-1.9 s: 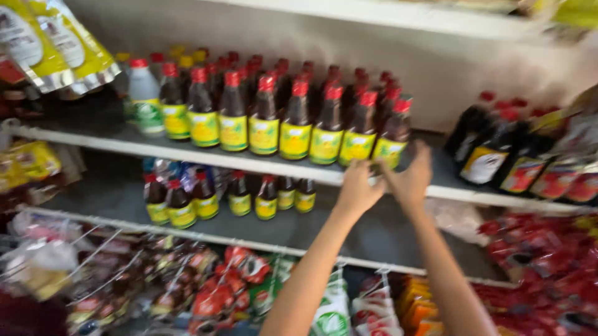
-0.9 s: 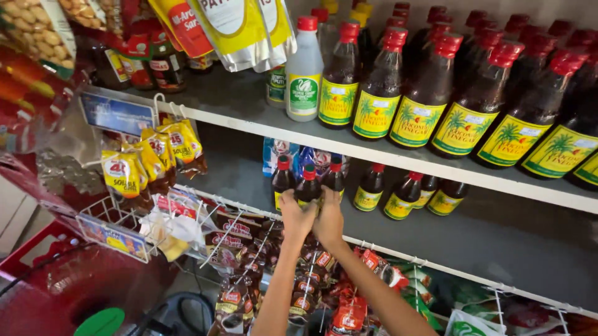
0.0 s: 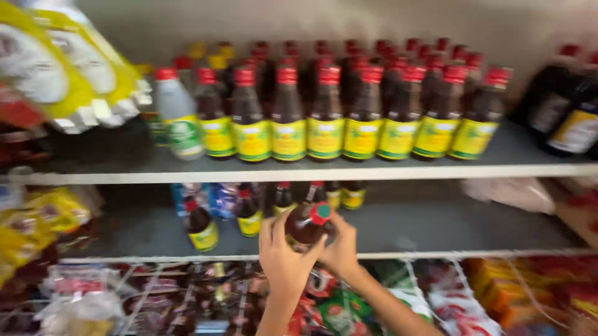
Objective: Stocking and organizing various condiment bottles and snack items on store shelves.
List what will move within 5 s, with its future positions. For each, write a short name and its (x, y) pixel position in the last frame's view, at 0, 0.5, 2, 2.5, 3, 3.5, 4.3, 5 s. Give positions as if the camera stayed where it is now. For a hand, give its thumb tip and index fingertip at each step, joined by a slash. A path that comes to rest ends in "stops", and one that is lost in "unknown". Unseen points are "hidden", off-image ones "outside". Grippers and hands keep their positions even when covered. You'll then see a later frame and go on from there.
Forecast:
dark vinegar bottle with yellow label and red cap: (306, 226) outside (472, 103) (467, 96) (478, 88) (481, 82) stops
dark vinegar bottle with yellow label and red cap: (200, 226) (200, 226) (200, 226) (200, 226) (200, 226) (200, 226) (200, 226) (210, 232)
left hand: (321, 237)/(290, 210) outside/(558, 138) (501, 107)/(470, 113) (480, 101)/(466, 121) (482, 97)/(452, 105) (532, 118)/(498, 102) (198, 239)/(199, 238) (216, 242)/(189, 230)
right hand: (299, 242)/(315, 207) (567, 165)/outside (465, 111)/(464, 107) (483, 111)/(475, 110) (531, 132)/(527, 128) (521, 126)/(522, 121) (238, 245)/(240, 231) (212, 243)/(210, 223)

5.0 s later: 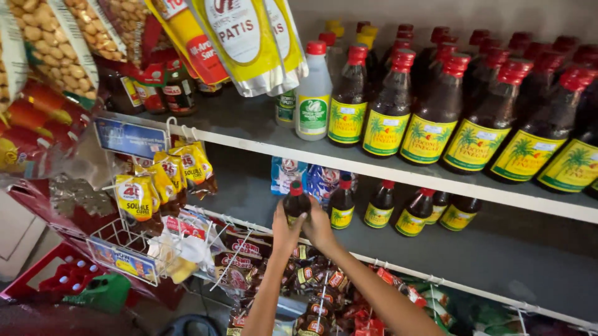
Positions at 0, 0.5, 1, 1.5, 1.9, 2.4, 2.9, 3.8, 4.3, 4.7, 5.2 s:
dark vinegar bottle with yellow label and red cap: (296, 204) (469, 262) outside outside outside outside outside outside stops
dark vinegar bottle with yellow label and red cap: (341, 203) (341, 203) (341, 203) (341, 203) (341, 203) (341, 203) (341, 203) (341, 203) (331, 203) (333, 214) (515, 267)
left hand: (306, 215)/(283, 197) (455, 283)/(406, 237) outside outside outside outside outside (485, 243)/(479, 239) (333, 214)/(316, 197) (339, 221)/(320, 200) (549, 303)/(510, 249)
right hand: (303, 215)/(304, 196) (442, 280)/(460, 234) outside outside outside outside outside (471, 242)/(472, 229) (334, 221)/(347, 195) (337, 223)/(349, 202) (519, 290)/(551, 251)

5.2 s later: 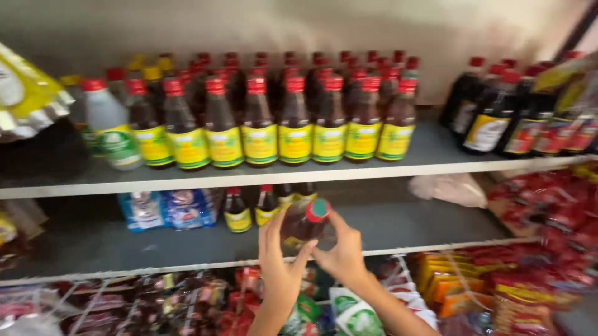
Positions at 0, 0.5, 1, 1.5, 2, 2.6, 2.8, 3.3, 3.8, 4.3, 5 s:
dark vinegar bottle with yellow label and red cap: (303, 225) (485, 128) (442, 111) (430, 105) (423, 107) (440, 103) stops
dark vinegar bottle with yellow label and red cap: (236, 210) (236, 210) (236, 210) (236, 210) (236, 210) (236, 210) (236, 210) (236, 207) (234, 217) (340, 212) (458, 117)
left hand: (313, 242)/(282, 213) (501, 162)/(469, 130) (481, 142)/(437, 124) (466, 134)/(423, 123) (467, 135)/(422, 121) (420, 186)/(415, 172) (313, 204)/(316, 203) (231, 217)/(219, 208) (233, 230)/(217, 214) (356, 232)/(324, 197) (472, 153)/(450, 125)
right hand: (310, 241)/(319, 206) (477, 151)/(499, 125) (438, 132)/(451, 114) (428, 124)/(436, 112) (420, 128)/(430, 107) (440, 166)/(443, 162) (328, 211)/(327, 206) (232, 224)/(245, 207) (238, 230)/(245, 205) (343, 234)/(364, 199) (463, 137)/(481, 108)

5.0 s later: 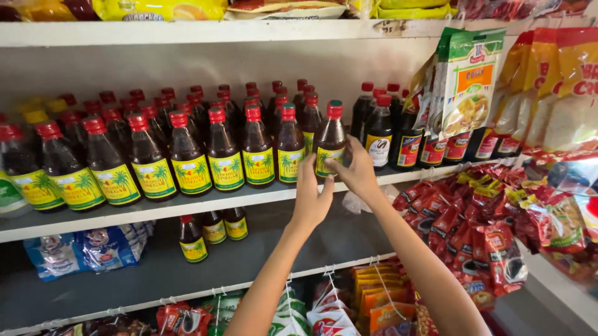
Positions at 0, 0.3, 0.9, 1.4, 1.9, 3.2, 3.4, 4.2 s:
dark vinegar bottle with yellow label and red cap: (330, 142) (321, 143) (323, 144) (340, 145) (339, 133) (318, 122) (318, 120) (319, 98)
left hand: (331, 176)/(311, 152) (331, 183)/(314, 158) (330, 186)/(313, 163) (342, 174)/(334, 165) (350, 155)/(341, 146) (329, 124)/(323, 132) (328, 123)/(326, 131) (279, 235)/(279, 216)
right hand: (326, 162)/(339, 134) (320, 161)/(329, 137) (316, 163)/(333, 137) (340, 168)/(357, 142) (335, 158)/(349, 143) unknown

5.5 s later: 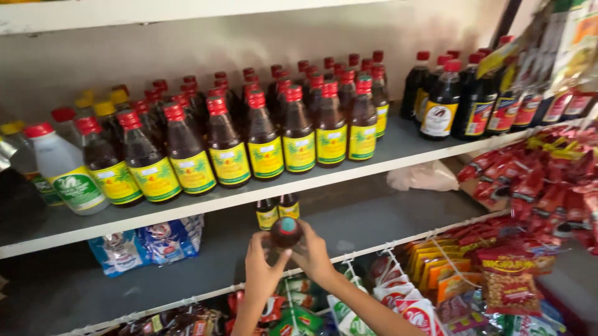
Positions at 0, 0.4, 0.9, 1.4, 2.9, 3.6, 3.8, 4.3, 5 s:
dark vinegar bottle with yellow label and red cap: (285, 233) (431, 187) (452, 109) (427, 112) (404, 93) (400, 77) stops
dark vinegar bottle with yellow label and red cap: (267, 214) (267, 214) (267, 214) (267, 214) (267, 214) (267, 214) (267, 214) (263, 213) (267, 228)
left hand: (290, 249)/(271, 233) (428, 210)/(409, 181) (464, 148)/(430, 120) (447, 141)/(417, 125) (419, 108)/(404, 112) (324, 197)/(322, 189) (257, 221)/(258, 219) (265, 214)/(255, 198) (275, 240)/(255, 213)
right hand: (288, 247)/(296, 219) (414, 209)/(432, 183) (434, 134)/(463, 103) (419, 133)/(434, 111) (416, 129)/(422, 114) (350, 200)/(347, 186) (293, 213)/(293, 205) (266, 217)/(270, 204) (268, 243)/(276, 209)

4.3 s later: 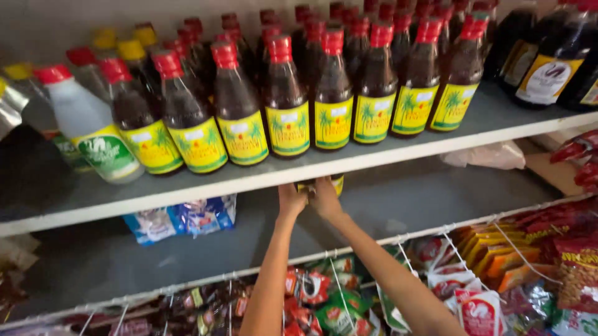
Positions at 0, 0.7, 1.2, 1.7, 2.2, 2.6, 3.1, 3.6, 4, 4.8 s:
dark vinegar bottle with yellow label and red cap: (305, 187) (316, 208) (572, 147) (587, 69) (548, 78) (545, 71) (545, 67) (519, 73) (505, 68) (507, 61)
left hand: (306, 188)/(296, 170) (323, 221)/(303, 190) (560, 186)/(525, 139) (571, 132)/(543, 90) (542, 134)/(519, 99) (539, 133)/(516, 101) (539, 135)/(519, 103) (533, 121)/(524, 96) (507, 114)/(507, 99) (525, 132)/(535, 115)
right hand: (307, 191)/(312, 178) (316, 225)/(329, 189) (532, 177)/(576, 125) (550, 96)/outside (522, 102)/(558, 60) (514, 104)/(562, 59) (517, 104)/(552, 74) (497, 107)/(518, 96) (492, 103)/(502, 101) (508, 131)/(523, 104)

